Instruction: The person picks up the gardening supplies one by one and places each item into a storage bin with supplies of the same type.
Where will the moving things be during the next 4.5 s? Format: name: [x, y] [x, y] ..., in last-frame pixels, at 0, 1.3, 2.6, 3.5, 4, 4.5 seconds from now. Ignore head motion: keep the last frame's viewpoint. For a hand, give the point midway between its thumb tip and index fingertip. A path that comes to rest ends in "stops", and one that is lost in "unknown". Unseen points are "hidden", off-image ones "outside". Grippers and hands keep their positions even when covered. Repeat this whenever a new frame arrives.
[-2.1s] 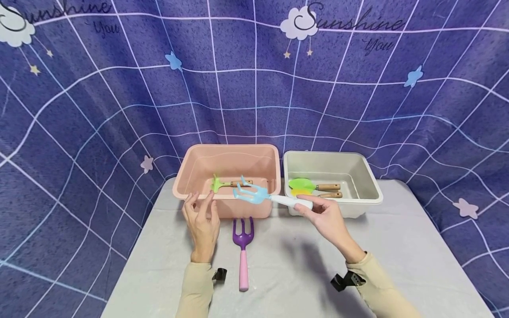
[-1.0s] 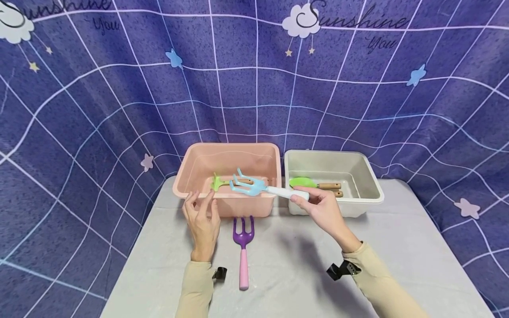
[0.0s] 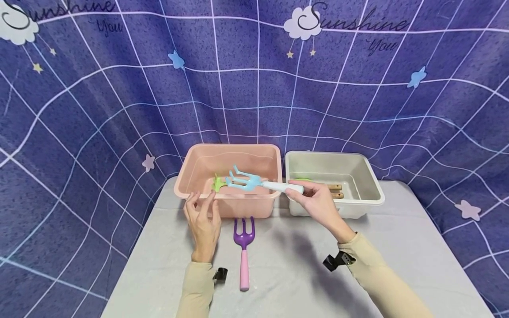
light blue hand rake with pale handle: [262, 184] [254, 179] [247, 178] [241, 176] stops
right hand: [282, 187] [273, 180] [262, 177] [254, 175] stops

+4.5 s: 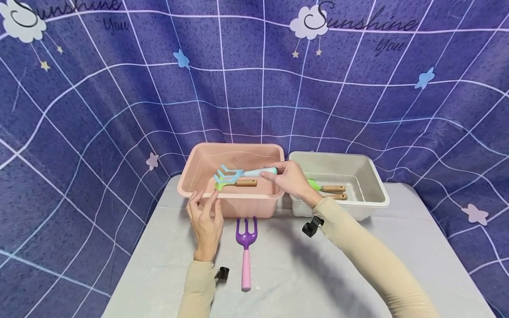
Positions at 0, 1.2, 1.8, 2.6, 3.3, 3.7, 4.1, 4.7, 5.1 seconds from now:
light blue hand rake with pale handle: [243, 173] [239, 176] [238, 181] [240, 190] stops
right hand: [256, 172] [250, 172] [247, 174] [248, 173] [248, 176] [247, 177] [247, 179] stops

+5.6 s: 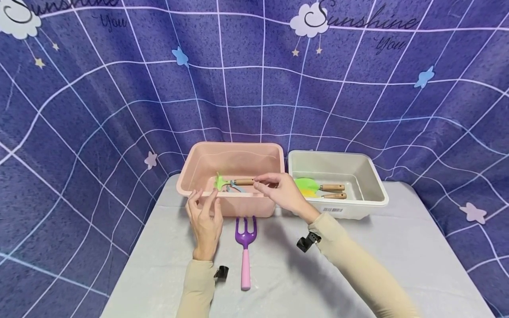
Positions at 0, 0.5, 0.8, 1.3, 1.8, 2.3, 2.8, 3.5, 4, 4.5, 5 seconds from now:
right hand: [249, 183] [251, 185] [251, 189] [252, 195] [253, 201] [251, 211] [253, 216] [251, 235] [245, 249] [238, 262] [237, 265]

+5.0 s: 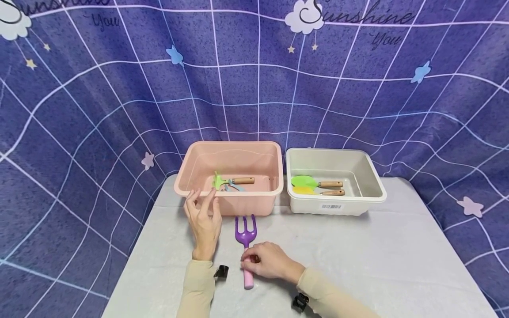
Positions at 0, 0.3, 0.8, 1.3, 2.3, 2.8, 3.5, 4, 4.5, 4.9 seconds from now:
purple hand rake with pink handle: [247, 250] [252, 250] [264, 248] [277, 238] [281, 229] [282, 229] [285, 228] stops
right hand: [236, 264] [242, 264] [262, 253] [285, 247] [295, 231] [296, 231] [299, 231] stops

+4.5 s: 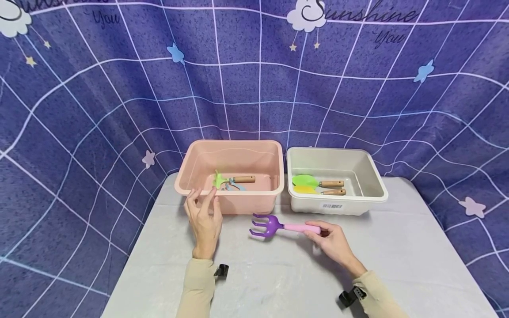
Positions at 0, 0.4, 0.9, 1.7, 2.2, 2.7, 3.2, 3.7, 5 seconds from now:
purple hand rake with pink handle: [285, 226] [285, 224] [285, 223] [282, 226] [283, 221] [282, 219] [284, 213] [283, 214] [283, 202]
right hand: [300, 229] [301, 227] [302, 225] [299, 228] [300, 224] [299, 222] [302, 218] [302, 217] [305, 206]

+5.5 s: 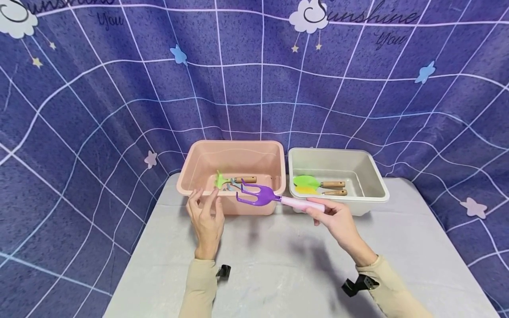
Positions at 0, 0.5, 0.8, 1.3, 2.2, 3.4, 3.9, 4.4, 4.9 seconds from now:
purple hand rake with pink handle: [282, 200] [281, 194] [278, 192] [275, 188] [269, 175] [263, 168] [258, 166] [254, 169] [250, 165]
right hand: [302, 205] [302, 201] [298, 198] [294, 193] [288, 180] [281, 169] [275, 168] [270, 168] [266, 164]

